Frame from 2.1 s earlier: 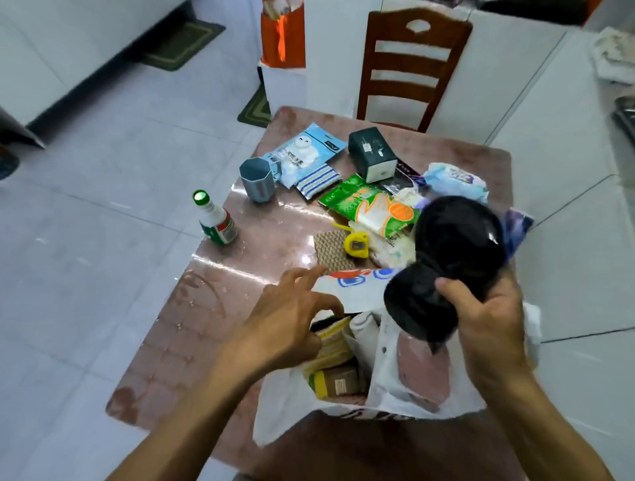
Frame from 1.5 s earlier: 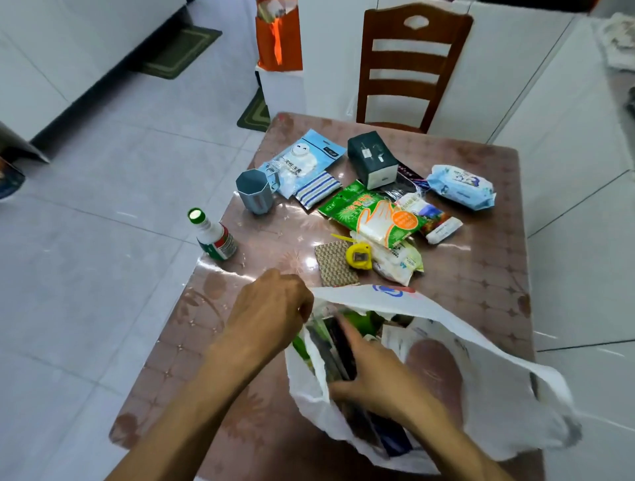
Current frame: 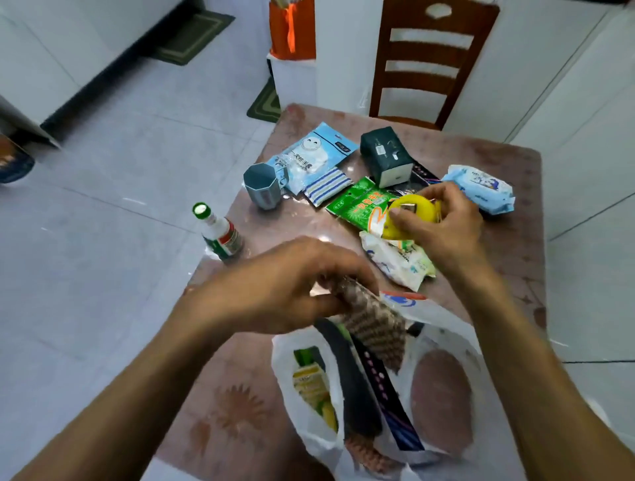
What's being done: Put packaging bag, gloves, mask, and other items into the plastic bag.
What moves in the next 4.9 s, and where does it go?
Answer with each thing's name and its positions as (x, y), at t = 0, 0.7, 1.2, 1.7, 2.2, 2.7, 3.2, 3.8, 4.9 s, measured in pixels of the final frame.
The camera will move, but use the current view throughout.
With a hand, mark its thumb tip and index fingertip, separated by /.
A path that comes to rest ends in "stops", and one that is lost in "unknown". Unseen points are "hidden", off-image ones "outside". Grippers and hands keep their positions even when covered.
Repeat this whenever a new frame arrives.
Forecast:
white plastic shopping bag: (392, 392) (396, 398) (398, 372) (386, 367) (386, 367) (386, 367) (386, 367) (379, 382) (393, 395)
yellow tape measure: (412, 213) (316, 325) stops
brown woven scouring pad: (372, 322) (312, 382) (312, 382) (312, 382) (312, 382) (312, 382) (312, 382) (312, 382) hidden
green pack of disposable gloves: (365, 206) (365, 206) (365, 206) (365, 206) (374, 210) (404, 182) (410, 201) (361, 336) (369, 345)
left hand: (350, 312)/(380, 297) (266, 356)/(275, 365) (252, 296)/(277, 308) (323, 250)/(306, 284) (356, 248)/(354, 251) (368, 232)/(354, 197) (429, 235)/(426, 204) (286, 289)/(290, 275) (389, 423)/(423, 366)
right hand: (392, 215)/(416, 204) (419, 389)/(431, 322) (617, 326)/(604, 363) (468, 261)/(484, 251) (411, 250)/(398, 218) (447, 198)/(440, 202) (467, 325)/(451, 257) (425, 338)/(391, 330) (544, 430)/(561, 426)

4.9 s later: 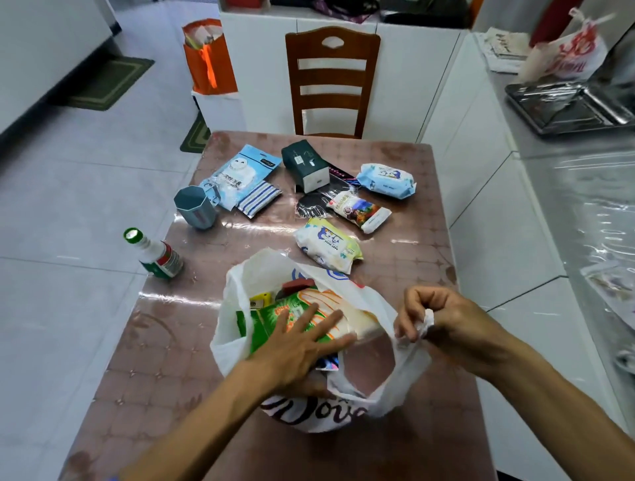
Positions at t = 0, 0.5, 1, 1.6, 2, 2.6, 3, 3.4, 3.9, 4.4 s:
white plastic shopping bag: (319, 347) (342, 345) (311, 322) (303, 349) (317, 335) (317, 335) (317, 335) (317, 335) (309, 343) (319, 322)
yellow and white wipes pack: (328, 245) (328, 245) (320, 242) (264, 314) (264, 305) stops
small brown and white packet: (359, 211) (359, 211) (359, 211) (359, 211) (359, 211) (359, 208) (352, 229) (348, 238) (383, 355) (375, 318)
left hand: (328, 379)/(349, 324) (299, 282)/(284, 244) (221, 267)/(218, 261) (203, 276)/(218, 237) (247, 245)/(227, 229) (319, 238)/(317, 220) (338, 246)/(330, 227) (358, 242)/(345, 222) (357, 324)/(358, 283) (216, 254)/(230, 239)
right hand: (418, 331)/(422, 322) (368, 246)/(360, 238) (320, 261)/(333, 228) (268, 326)/(266, 295) (346, 246)/(346, 245) (370, 221)/(370, 216) (361, 212)/(358, 218) (380, 226)/(369, 225) (403, 291)/(394, 280) (397, 254)/(381, 245)

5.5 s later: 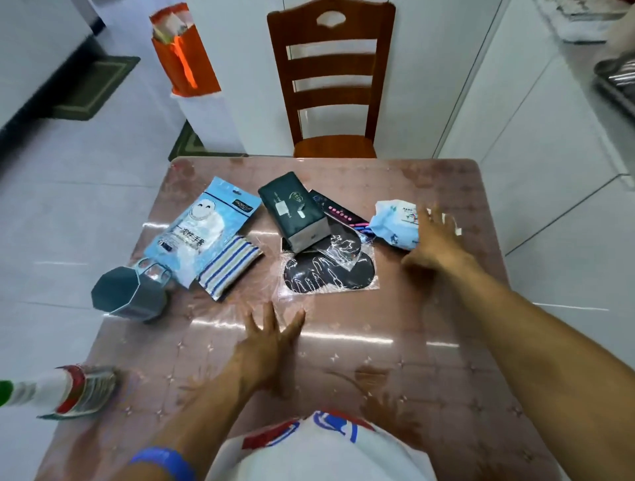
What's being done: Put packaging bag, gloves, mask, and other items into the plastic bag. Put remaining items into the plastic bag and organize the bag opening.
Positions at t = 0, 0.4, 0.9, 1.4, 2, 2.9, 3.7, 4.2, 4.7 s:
white plastic shopping bag: (322, 451) (322, 451) (322, 451) (321, 428) (354, 461) (354, 461) (354, 461) (328, 418) (367, 407)
light blue wipes pack: (409, 224) (389, 318) outside outside outside stops
dark green tissue pack: (294, 211) (294, 211) (294, 211) (294, 211) (294, 211) (277, 228) hidden outside outside
left hand: (287, 396)/(298, 308) (293, 362)/(297, 325) unknown
right hand: (406, 264)/(421, 210) (390, 364)/(382, 324) outside outside outside/(361, 407) (266, 257)/(286, 213) unknown

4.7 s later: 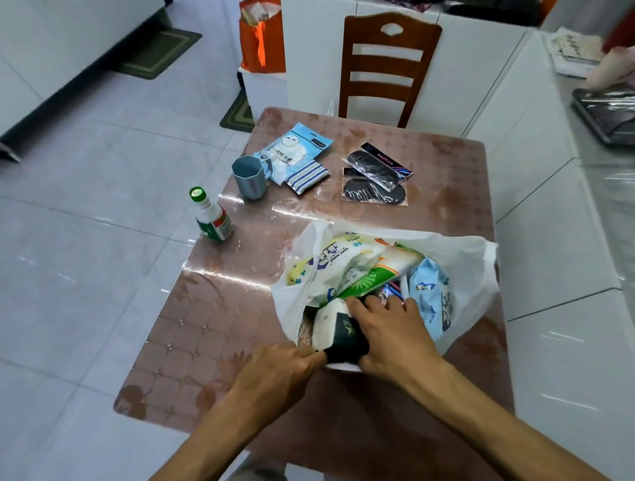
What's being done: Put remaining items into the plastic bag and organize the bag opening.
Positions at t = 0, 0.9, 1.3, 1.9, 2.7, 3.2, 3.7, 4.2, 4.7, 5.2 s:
white plastic shopping bag: (382, 293) (361, 323) (361, 323) (361, 323) (361, 323) (361, 323) (373, 328) (361, 314) stops
dark green tissue pack: (339, 332) (371, 342) stops
pair of packaged black eye masks: (375, 177) (375, 177) (375, 177) (371, 173) (371, 172) (448, 165) (387, 289) (363, 292) stops
blue octagonal plastic cup: (249, 178) (249, 178) (249, 178) (249, 178) (249, 178) (249, 178) (249, 178) (249, 178) (248, 175) (333, 181)
left hand: (306, 365)/(322, 364) (320, 194)/(325, 193) (321, 210)/(319, 193) (318, 242)/(325, 209) (317, 242)/(325, 209) (351, 196)/(352, 194) (281, 233)/(300, 221) (316, 191)/(319, 181) (263, 177)/(254, 178) (314, 163)/(314, 160)
right hand: (357, 353)/(348, 296) (378, 197)/(376, 196) (376, 182)/(377, 165) (386, 185)/(384, 177) (384, 181)/(378, 177) (469, 173)/(454, 171) (421, 271)/(410, 269) (362, 204)/(363, 203) (312, 176)/(308, 173) (357, 158)/(351, 150)

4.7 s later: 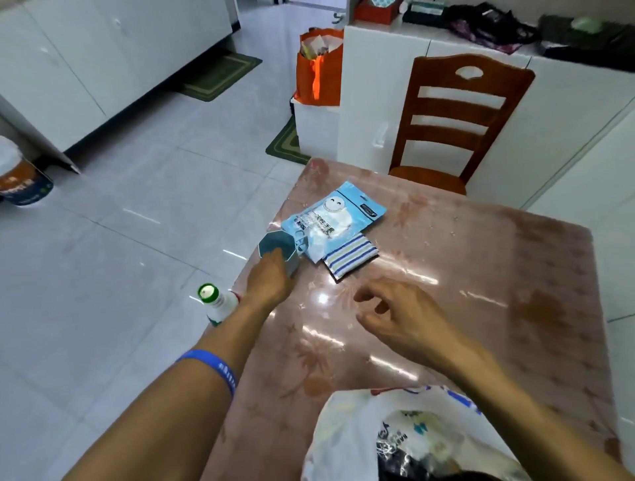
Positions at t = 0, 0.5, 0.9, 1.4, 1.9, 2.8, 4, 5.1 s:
white plastic shopping bag: (407, 441) (407, 441) (407, 441) (436, 480) outside outside (420, 437) (420, 437)
blue octagonal plastic cup: (279, 252) (395, 346) outside outside outside (478, 420) (468, 412) (468, 412)
blue pack of disposable gloves: (333, 219) (333, 219) (333, 219) (333, 219) (333, 219) (333, 219) (333, 219) (407, 240)
blue and white striped sponge: (350, 256) (350, 256) (350, 256) (350, 256) (350, 256) (350, 256) (349, 257) (422, 333)
left hand: (295, 270)/(284, 267) (372, 374)/(374, 376) outside outside outside (465, 469)/(493, 423) (318, 341)/(309, 292) (332, 305)/(330, 299)
right hand: (361, 312)/(355, 300) (449, 363)/(437, 332) outside outside outside outside (360, 250)/(367, 248) (421, 249)/(416, 241)

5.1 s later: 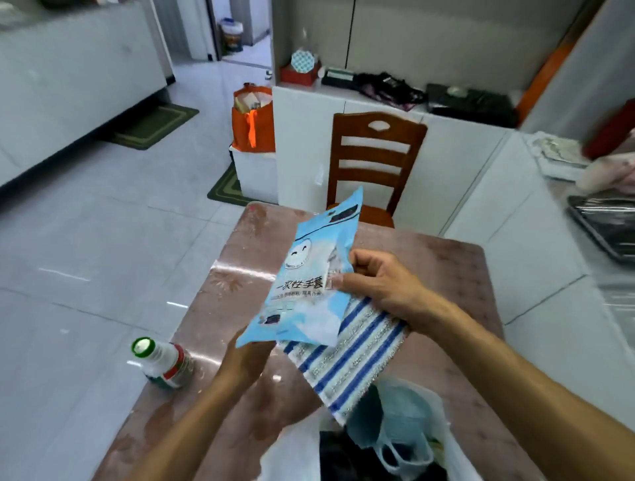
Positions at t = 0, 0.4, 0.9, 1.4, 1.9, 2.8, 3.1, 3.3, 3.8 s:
white plastic shopping bag: (367, 441) (367, 441) (367, 441) (367, 441) (367, 441) outside outside outside outside
blue pack of disposable gloves: (308, 276) hidden hidden outside hidden hidden hidden hidden outside
blue and white striped sponge: (345, 352) outside outside outside outside outside stops
left hand: (271, 341)/(270, 335) (321, 325)/(376, 318) outside outside outside outside outside outside outside
right hand: (332, 280)/(329, 273) (527, 415)/(486, 372) outside outside outside outside outside outside outside

